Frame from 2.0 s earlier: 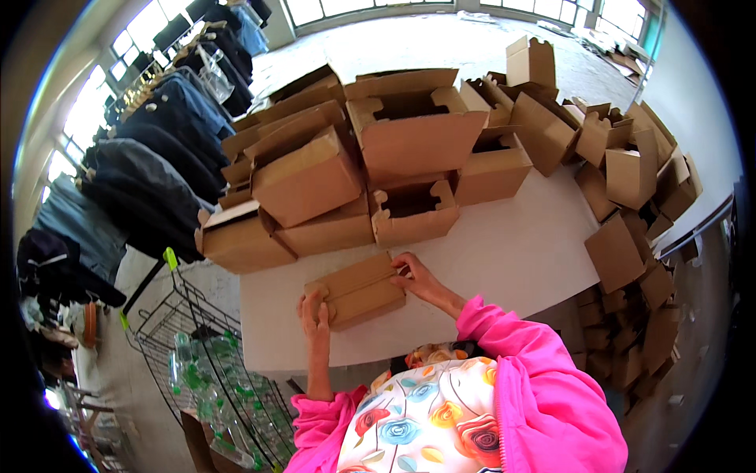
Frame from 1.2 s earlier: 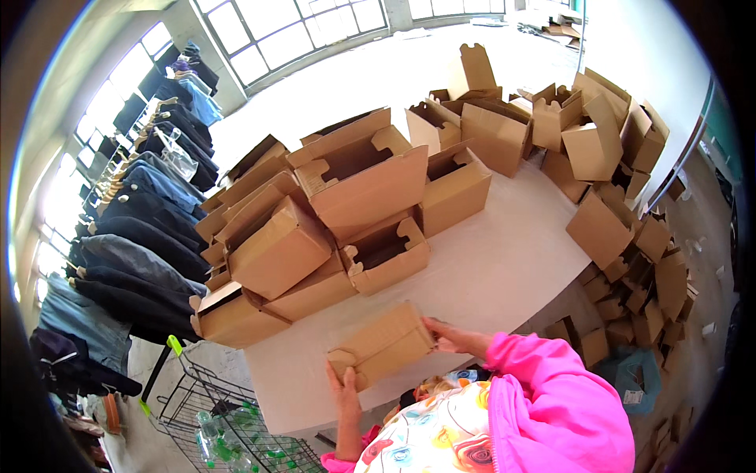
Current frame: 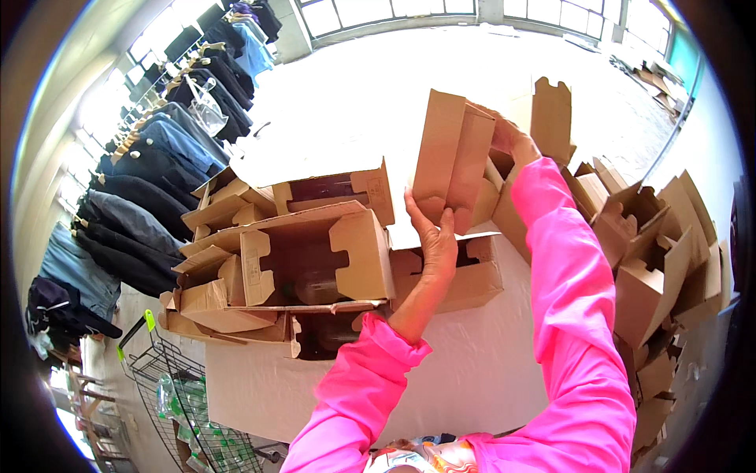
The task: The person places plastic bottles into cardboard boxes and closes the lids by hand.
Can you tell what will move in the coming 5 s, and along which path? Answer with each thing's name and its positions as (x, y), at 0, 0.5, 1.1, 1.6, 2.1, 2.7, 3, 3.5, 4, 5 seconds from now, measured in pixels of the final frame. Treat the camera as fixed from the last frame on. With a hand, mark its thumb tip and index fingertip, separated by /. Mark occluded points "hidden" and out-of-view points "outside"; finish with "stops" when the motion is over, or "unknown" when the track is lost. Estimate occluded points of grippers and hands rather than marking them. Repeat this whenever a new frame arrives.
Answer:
small brown cardboard box: (452, 160) (421, 179) (419, 206) (419, 206) (419, 206) (419, 206) hidden hidden hidden hidden
small brown cardboard box: (487, 195) (487, 195) (487, 195) (485, 188) (587, 230) (548, 329) (473, 406) (382, 424) (369, 428) (249, 407)
brown cardboard box with long flaps: (455, 274) (455, 274) (455, 274) (454, 276) (479, 312) (460, 308) stops
left hand: (448, 211)/(407, 190) (428, 210)/(397, 205) (451, 257)/(411, 225) (426, 252)/(431, 249) (463, 277)/(468, 278) (444, 368)/(464, 355) (401, 355)/(411, 337) (308, 374)/(326, 353) (201, 433)/(199, 427) (236, 434)/(241, 434)
right hand: (473, 106)/(466, 100) (427, 153)/(421, 156) (449, 189)/(465, 167) (495, 204)/(503, 202) (602, 277)/(604, 270) (599, 382)/(601, 373) (531, 449)/(536, 441) (424, 464)/(425, 459) outside/(418, 461) (283, 435)/(266, 424)

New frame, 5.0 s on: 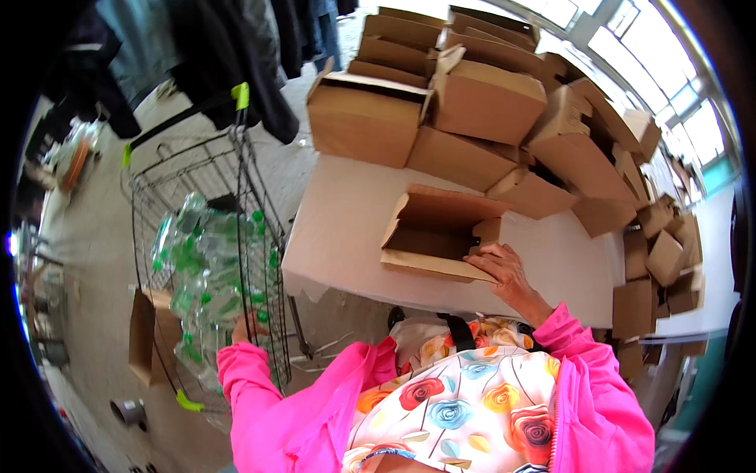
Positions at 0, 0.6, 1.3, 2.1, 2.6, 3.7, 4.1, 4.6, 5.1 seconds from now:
small brown cardboard box: (443, 234) (444, 239) (452, 242) (474, 241) (476, 238) (463, 241) (479, 251) (591, 268) (592, 257)
clear plastic bottle with green cap: hidden (196, 339) (461, 240) (461, 243) (460, 236) hidden hidden hidden hidden
left hand: (257, 312)/(257, 314) (170, 354)/(167, 358) (430, 241)/(414, 231) (447, 236)/(440, 220) (429, 265)/(411, 232) (430, 227)/(412, 214) (449, 247)/(429, 230) (578, 284)/(566, 261) (601, 254)/(582, 222)
right hand: (481, 276)/(470, 258) (473, 281)/(462, 267) (480, 276)/(471, 266) (513, 273)/(509, 265) (507, 259)/(514, 248) (496, 233)/(500, 222) (517, 249)/(499, 241) (608, 259)/(599, 249) (606, 233)/(595, 231)

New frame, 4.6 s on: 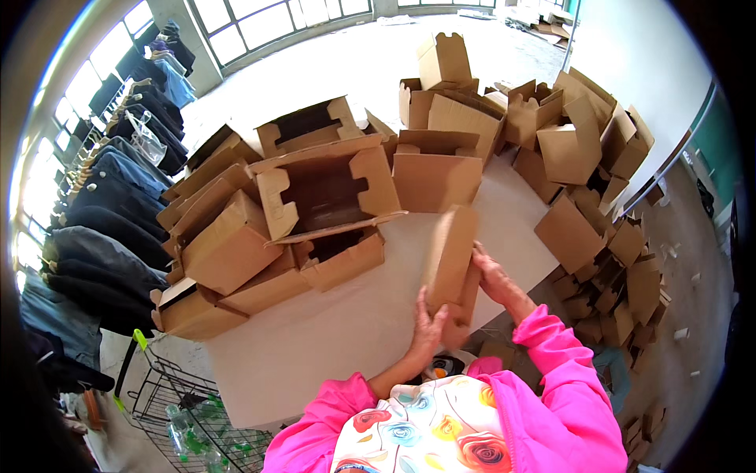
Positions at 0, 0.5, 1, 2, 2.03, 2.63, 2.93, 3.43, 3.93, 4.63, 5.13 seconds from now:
small brown cardboard box: (452, 274) (455, 253) (458, 251) (415, 239) (413, 239) (420, 234) (430, 224) (428, 226) (414, 233) (398, 200) (384, 196)
brown cardboard box with long flaps: (436, 174) (436, 174) (436, 174) (436, 174) (436, 174) (436, 174) (432, 168) (485, 187) (494, 184) stops
large open cardboard box: (327, 189) (327, 189) (327, 189) (327, 189) (327, 189) (327, 189) (327, 189) (327, 189) (327, 189) (327, 189) (316, 226)
left hand: (443, 305)/(423, 287) (458, 247)/(418, 231) (457, 245)/(435, 228) (430, 271)/(403, 241) (425, 268)/(400, 239) (426, 279)/(402, 240) (432, 268)/(413, 229) (419, 272)/(412, 233) (425, 280)/(392, 276) (430, 244)/(403, 244) (408, 229)/(392, 232)
right hand: (466, 250)/(457, 239) (454, 216)/(451, 216) (482, 251)/(458, 271) (429, 220)/(436, 206) (428, 220)/(435, 207) (445, 190)/(455, 166) (457, 196)/(451, 179) (505, 214)/(503, 213) (437, 221)/(438, 189) (409, 178)/(408, 158) (387, 168)/(396, 148)

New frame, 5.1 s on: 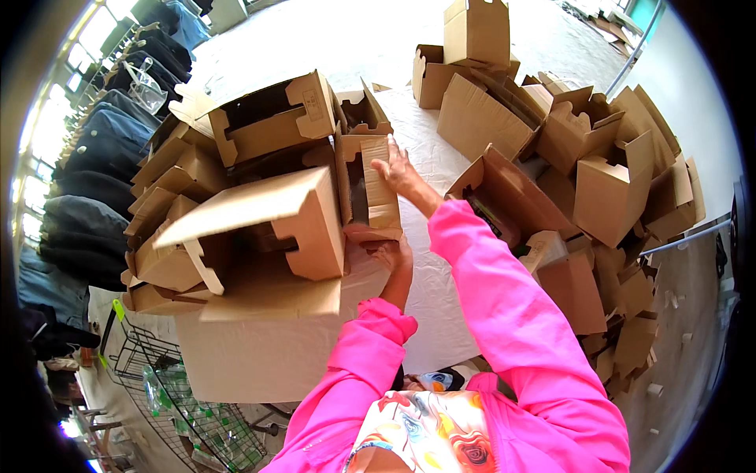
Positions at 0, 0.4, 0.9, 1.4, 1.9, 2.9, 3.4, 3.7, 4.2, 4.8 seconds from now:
small brown cardboard box: (369, 189) (369, 193) (378, 198) (384, 214) stops
brown cardboard box with long flaps: (506, 207) (506, 207) (506, 207) (506, 207) (503, 215) (461, 275) (457, 288) (407, 318) (393, 325) (376, 335)
large open cardboard box: (262, 242) (257, 262) (227, 213) (255, 195) (265, 184) stops
left hand: (394, 229)/(376, 227) (344, 260)/(334, 239) (262, 206)/(227, 181) (259, 213)/(239, 175) (270, 253)/(266, 232) (293, 372)/(292, 357) (219, 440)/(214, 438) (213, 407)/(216, 407) (200, 402)/(207, 398) (165, 411)/(156, 398)
right hand: (373, 162)/(391, 136) (370, 183)/(389, 147) (383, 187)/(393, 159) (403, 196)/(417, 172) (516, 260)/(513, 253) (448, 330)/(455, 311) (433, 302)/(442, 285) (380, 321)/(392, 306) (362, 335)/(372, 320) (331, 339)/(349, 332)

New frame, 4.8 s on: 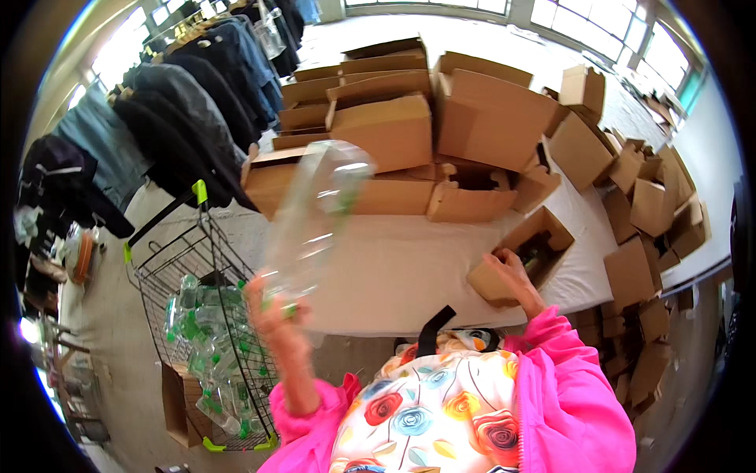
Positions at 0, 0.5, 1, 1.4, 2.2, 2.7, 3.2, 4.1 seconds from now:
clear plastic bottle with green cap: (313, 222) (519, 250) (511, 259) (500, 260) (519, 266) hidden hidden hidden
left hand: (275, 293)/(262, 275) (505, 259)/(498, 256) (508, 289)/(500, 260) (508, 302)/(504, 286) (531, 309)/(523, 300) (508, 268)/(516, 251) (493, 268)/(510, 233) (503, 257)/(514, 229)
right hand: (487, 258)/(492, 261) (538, 239)/(526, 236) (524, 238)/(522, 246) (507, 246)/(524, 249) (525, 240)/(532, 245) (514, 225)/(519, 223) (525, 206)/(525, 209) (535, 227)/(536, 207)

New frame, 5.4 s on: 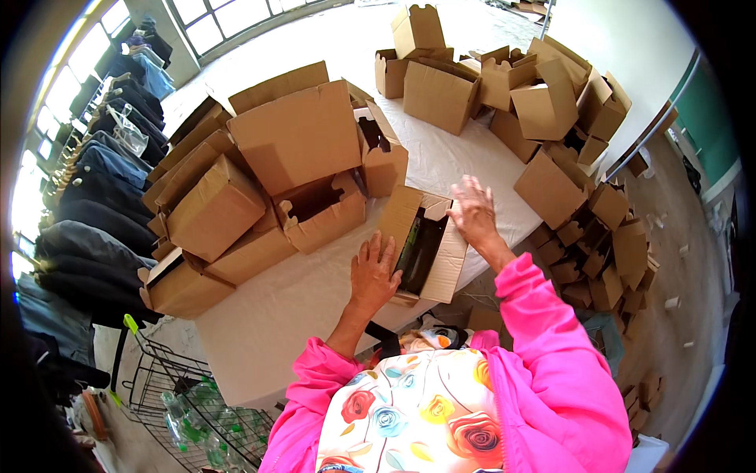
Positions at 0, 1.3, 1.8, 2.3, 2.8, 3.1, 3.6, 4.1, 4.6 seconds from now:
brown cardboard box with long flaps: (422, 246) (415, 232) (455, 165) (421, 122) (393, 107) (395, 103) (399, 87) stops
brown cardboard box with notched flaps: (418, 32) (418, 32) (418, 32) (418, 32) (418, 32) (418, 32) (425, 37) (420, 28) (360, 138)
left hand: (398, 273)/(392, 241) (399, 269)/(381, 266) (450, 211)/(429, 218) (416, 159)/(405, 164) (389, 136)/(379, 147) (397, 141)/(377, 152) (442, 165)/(431, 158) (426, 100)/(388, 93) (312, 173)/(232, 140)
right hand: (447, 213)/(454, 184) (446, 208)/(454, 202) (457, 152)/(463, 141) (420, 116)/(426, 109) (395, 87)/(394, 77) (410, 19)/outside (425, 57)/(429, 46) (456, 79)/(449, 73) (440, 147)/(415, 141)

